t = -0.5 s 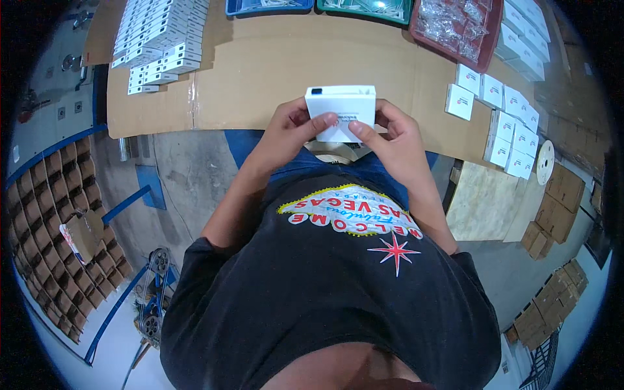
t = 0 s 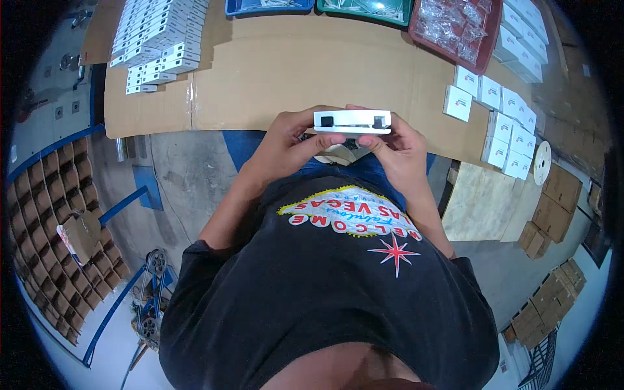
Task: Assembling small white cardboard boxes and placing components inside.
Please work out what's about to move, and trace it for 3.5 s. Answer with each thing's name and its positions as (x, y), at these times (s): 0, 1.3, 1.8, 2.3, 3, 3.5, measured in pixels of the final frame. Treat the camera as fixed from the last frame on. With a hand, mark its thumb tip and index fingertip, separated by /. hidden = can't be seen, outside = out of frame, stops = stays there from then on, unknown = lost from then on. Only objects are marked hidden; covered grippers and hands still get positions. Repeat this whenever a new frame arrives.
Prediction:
small white box with logo: (352, 123) (343, 114) (339, 110) (351, 116) (353, 117) (360, 118)
left hand: (340, 139)/(344, 123) (336, 121)/(336, 99) (336, 120)/(338, 103) (342, 131)/(341, 116) (345, 133)/(346, 109) (345, 132)/(351, 112)
right hand: (357, 140)/(358, 114) (359, 131)/(360, 112) (353, 120)/(350, 123) (359, 123)/(362, 109) (363, 129)/(365, 111) (364, 128)/(368, 111)

